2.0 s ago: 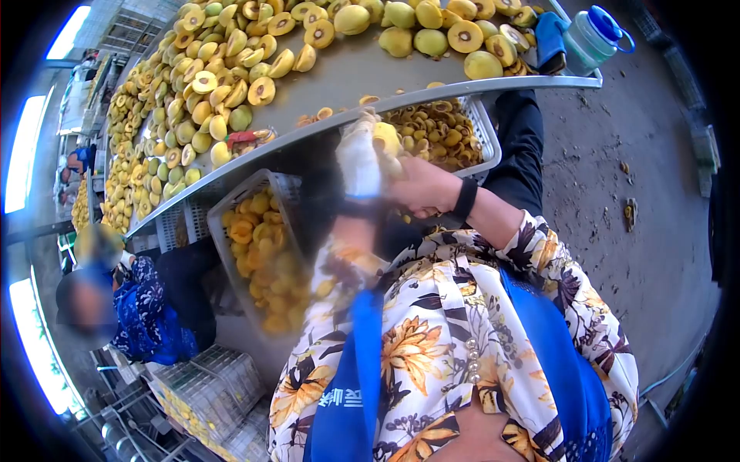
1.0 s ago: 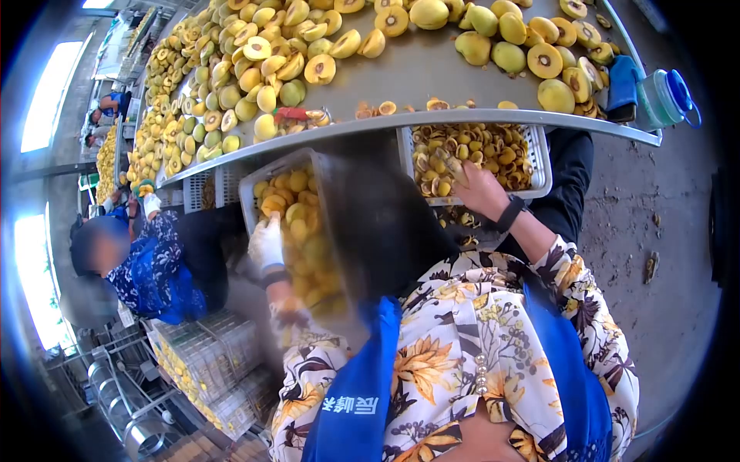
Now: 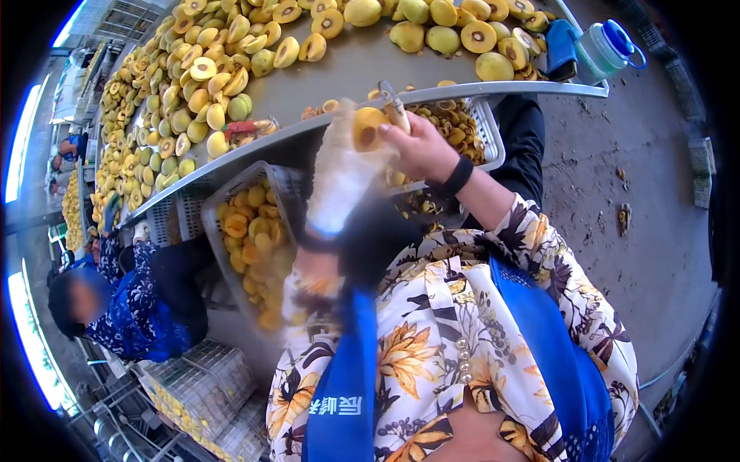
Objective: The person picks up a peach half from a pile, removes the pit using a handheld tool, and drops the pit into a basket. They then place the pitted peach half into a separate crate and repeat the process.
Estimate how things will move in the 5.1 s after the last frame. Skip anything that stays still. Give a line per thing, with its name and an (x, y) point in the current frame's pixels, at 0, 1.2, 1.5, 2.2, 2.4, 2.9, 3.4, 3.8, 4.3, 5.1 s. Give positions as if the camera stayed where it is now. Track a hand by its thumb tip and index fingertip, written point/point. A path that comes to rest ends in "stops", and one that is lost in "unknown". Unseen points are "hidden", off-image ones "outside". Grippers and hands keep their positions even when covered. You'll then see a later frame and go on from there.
wooden-handled pitting tool: (395, 111) (385, 168) (390, 172) (374, 184) (374, 183) (405, 172) (432, 163) (434, 139) (413, 141) (404, 147)
yellow peach half: (369, 128) (376, 155) (388, 153) (374, 163) (373, 155) (254, 254) hidden hidden hidden hidden
yellow peach half: (407, 36) (407, 36) (407, 36) (407, 36) (407, 36) (407, 36) (395, 44) (382, 54) (372, 120) (389, 127)
left hand: (376, 131)/(360, 106) (360, 127)/(371, 128) (371, 127)/(377, 126) (361, 141)/(365, 131) (357, 130)/(363, 129) (236, 233)/(239, 238) (411, 35)/(396, 15) (365, 47)/(383, 45) (342, 102)/(375, 103) (364, 99)/(387, 106)
right hand: (380, 127)/(374, 125) (392, 190)/(396, 179) (390, 201)/(392, 200) (373, 212)/(377, 205) (375, 208)/(375, 204) (400, 174)/(399, 162) (425, 182)/(434, 177) (428, 159)/(434, 148) (417, 161)/(423, 154) (410, 167)/(413, 165)

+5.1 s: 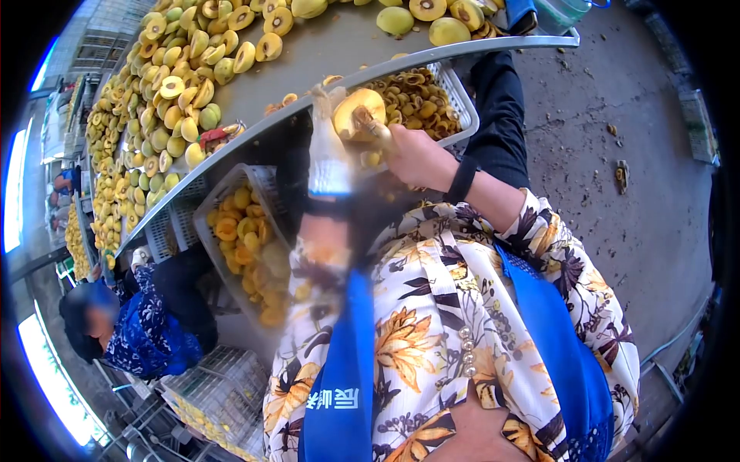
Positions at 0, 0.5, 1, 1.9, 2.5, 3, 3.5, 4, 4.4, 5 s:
wooden-handled pitting tool: (379, 133) (371, 146) (358, 146) (384, 138) (377, 92) (393, 117) (378, 157) (373, 168) (383, 152) (371, 155)
yellow peach half: (244, 58) (244, 58) (244, 58) (244, 58) (325, 91) (360, 152) (364, 136) (366, 142) (259, 195) hidden
yellow peach half: (268, 47) (268, 47) (268, 47) (268, 47) (268, 47) (268, 47) (268, 47) (268, 47) (268, 47) (241, 40)
left hand: (327, 90)/(354, 94) (344, 100)/(351, 99) (315, 102)/(344, 102) (252, 70)/(240, 73) (340, 105)/(331, 84) (335, 130)/(356, 131) (342, 125)/(350, 119) (348, 123)/(358, 118) (233, 182)/(246, 182) (260, 42)/(244, 39)
right hand: (388, 153)/(391, 150) (377, 180)/(381, 181) (367, 179)/(365, 175) (385, 159)/(395, 149) (372, 109)/(367, 118) (382, 140)/(398, 135) (382, 184)/(393, 177) (377, 198)/(381, 198) (381, 167)/(389, 161) (377, 175)/(366, 157)

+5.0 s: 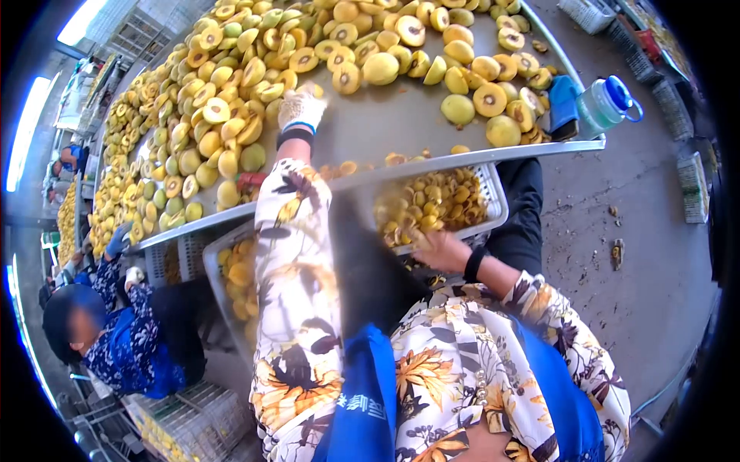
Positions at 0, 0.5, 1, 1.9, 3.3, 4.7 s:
wooden-handled pitting tool: (416, 236) (448, 185) (426, 210) (422, 225) hidden (433, 215)
yellow peach half: (310, 92) (398, 184) (410, 215) (424, 226) hidden hidden
greenish-yellow peach half: (458, 110) (458, 110) (458, 110) (458, 110) (458, 110) (439, 198)
left hand: (322, 97)/(305, 89) (387, 207)/(399, 176) (371, 188)/(385, 178) (389, 195)/(408, 196) (269, 270)/(259, 278) (418, 177)/(429, 175)
right hand: (420, 256)/(411, 237) (434, 200)/(424, 203) (413, 232)/(411, 226) (424, 251)/(432, 239) (432, 243)/(430, 235) (437, 240)/(439, 226)

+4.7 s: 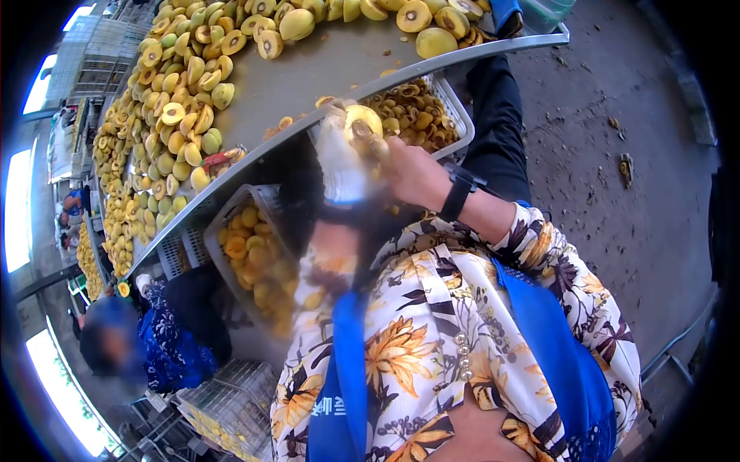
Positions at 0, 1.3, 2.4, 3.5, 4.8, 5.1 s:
wooden-handled pitting tool: (376, 144) hidden (404, 122) (373, 153) (364, 180) (357, 177)
large yellow peach half: (436, 44) (436, 44) (329, 85) (349, 138) (364, 152) (352, 146)
left hand: (337, 110)/(355, 104) (262, 169)/(253, 167) (289, 59)/(336, 63) (311, 116)/(343, 112) (343, 125)/(350, 120) (321, 125)/(334, 121)
right hand: (385, 170)/(387, 155) (401, 176)/(403, 170) (400, 143)/(412, 130) (378, 176)/(377, 177) (366, 211)/(365, 205) (360, 210)/(357, 202)

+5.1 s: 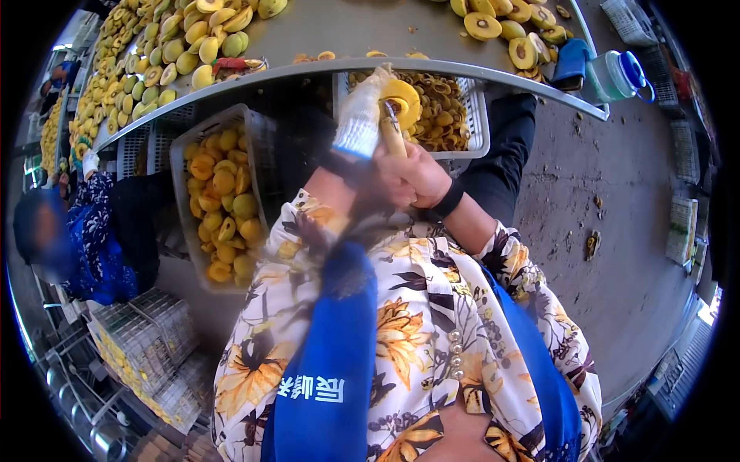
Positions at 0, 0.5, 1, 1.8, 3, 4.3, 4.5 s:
wooden-handled pitting tool: (393, 134) (422, 116) (422, 129) (381, 127) (384, 133) (411, 140) (418, 142)
large yellow peach half: (400, 104) (280, 126) (276, 149) (383, 112) (379, 135) hidden hidden
left hand: (379, 70)/(389, 75) (245, 109)/(281, 110) (247, 130)/(281, 132) (394, 135)/(392, 119) (368, 130)/(381, 125) (262, 136)/(263, 128) (393, 123)/(395, 123)
right hand: (382, 167)/(380, 159) (409, 137)/(407, 135) (407, 142)/(411, 141) (389, 147)/(398, 140) (384, 158)/(391, 157) (405, 163)/(401, 163) (413, 169)/(406, 168)

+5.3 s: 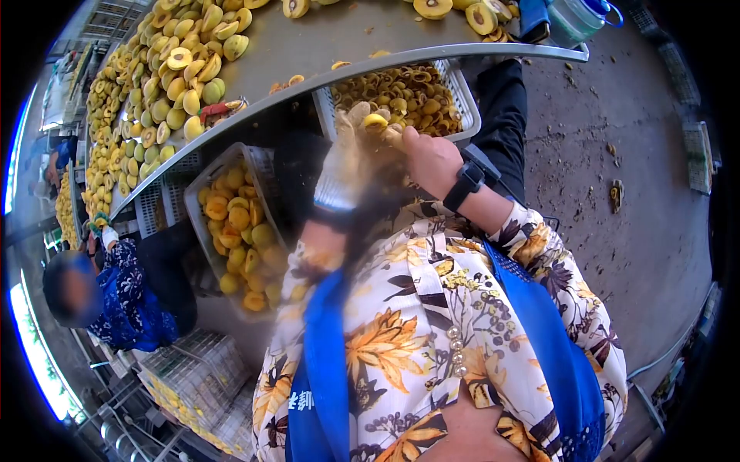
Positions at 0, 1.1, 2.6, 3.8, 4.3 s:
wooden-handled pitting tool: (391, 136) (396, 109) (435, 99) (389, 108) (380, 118)
large yellow peach half: hidden (315, 8) outside (378, 76) (367, 81)
left hand: (365, 120)/(384, 110) (391, 147)/(402, 142) outside (348, 59)/(369, 61) (332, 63)/(349, 71)
right hand: (411, 155)/(412, 145) (392, 137)/(396, 124) (426, 113)/(433, 97) (398, 138)/(410, 128) (379, 145)/(376, 141)

